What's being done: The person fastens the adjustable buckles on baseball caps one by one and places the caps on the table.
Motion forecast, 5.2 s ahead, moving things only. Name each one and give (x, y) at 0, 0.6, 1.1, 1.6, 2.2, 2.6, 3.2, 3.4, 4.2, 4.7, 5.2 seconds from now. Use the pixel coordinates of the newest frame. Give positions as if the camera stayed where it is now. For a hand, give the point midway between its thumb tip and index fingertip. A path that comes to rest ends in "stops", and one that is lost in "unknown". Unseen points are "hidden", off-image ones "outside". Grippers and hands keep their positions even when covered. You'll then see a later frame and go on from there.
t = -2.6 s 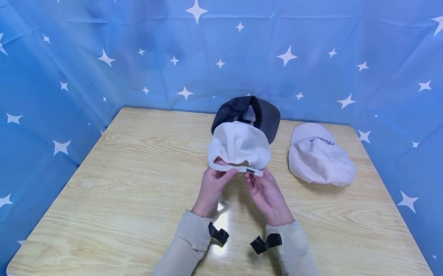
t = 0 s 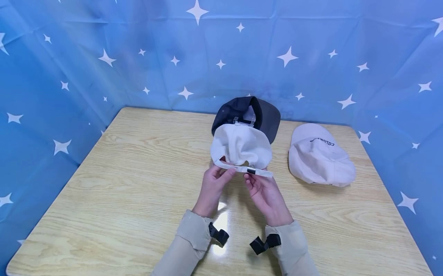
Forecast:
white baseball cap: (241, 146) (241, 146) (241, 146) (240, 147) (240, 147) (239, 147) (240, 147) (240, 147) (239, 148) (240, 153) (242, 156)
left hand: (241, 166) (240, 164) (242, 165) (244, 167) (246, 169) (244, 168) (245, 168) (246, 169) (236, 165) (224, 157) (219, 156)
right hand: (258, 169) (258, 169) (258, 169) (255, 169) (253, 171) (248, 173) (250, 172) (252, 171) (262, 162) (270, 163) (271, 165)

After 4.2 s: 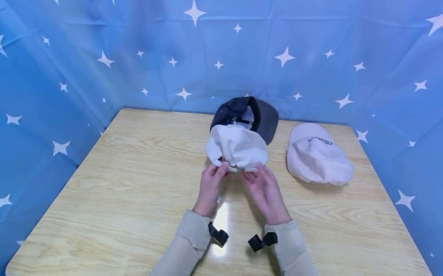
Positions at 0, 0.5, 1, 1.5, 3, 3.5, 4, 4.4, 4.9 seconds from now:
white baseball cap: (237, 147) (238, 153) (240, 156) (242, 160) (242, 161) (236, 160) (217, 157) (201, 154) (186, 150)
left hand: (234, 165) (222, 157) (217, 156) (220, 157) (223, 158) (216, 156) (197, 153) (182, 150) (166, 147)
right hand: (260, 161) (268, 163) (269, 164) (271, 165) (275, 162) (269, 162) (248, 159) (233, 152) (215, 147)

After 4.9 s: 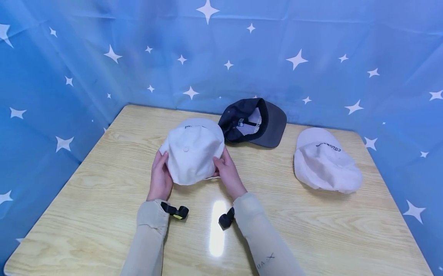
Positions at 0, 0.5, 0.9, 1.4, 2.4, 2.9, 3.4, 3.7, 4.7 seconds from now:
white baseball cap: (193, 151) (184, 149) stops
left hand: (173, 148) (165, 144) (162, 144) (163, 144) (150, 148) (147, 154) (160, 170) (182, 175) (232, 158)
right hand: (223, 149) (213, 145) (213, 146) (212, 147) (213, 149) (220, 153) (242, 156) (256, 162) (283, 160)

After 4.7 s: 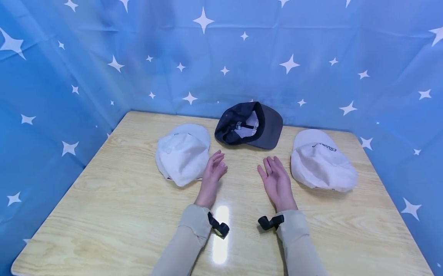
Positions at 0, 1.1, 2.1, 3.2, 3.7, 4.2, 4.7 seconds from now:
navy baseball cap: (248, 125) (248, 125) (248, 126) (249, 139) (245, 135) (248, 137) (252, 140)
left hand: (229, 159) (233, 144) (236, 146) (247, 162) (242, 157) (242, 154) unknown
right hand: (280, 160) (275, 144) (268, 147) (267, 161) (275, 158) (290, 146) (281, 150)

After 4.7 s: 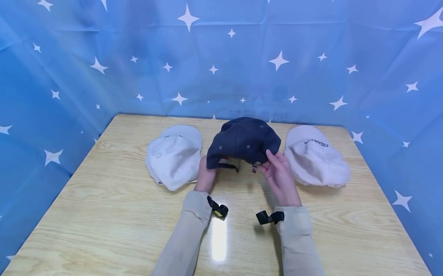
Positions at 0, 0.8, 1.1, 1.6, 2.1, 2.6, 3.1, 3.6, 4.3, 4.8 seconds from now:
navy baseball cap: (243, 140) (240, 141) (240, 141) (245, 139) (245, 139) (242, 134) (241, 130) (242, 128) (240, 131) (239, 135)
right hand: (272, 149) (269, 154) (264, 156) (267, 153) (266, 156) (267, 154) (267, 152) (270, 150) (264, 155) (264, 160)

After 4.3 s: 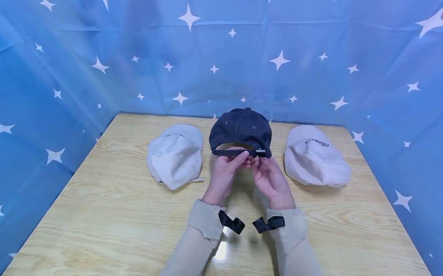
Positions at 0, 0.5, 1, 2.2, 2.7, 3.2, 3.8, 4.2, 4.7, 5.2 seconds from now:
navy baseball cap: (240, 130) (240, 135) stops
left hand: (253, 153) (252, 158) (251, 162) (249, 162) stops
right hand: (264, 155) (264, 160) (262, 163) stops

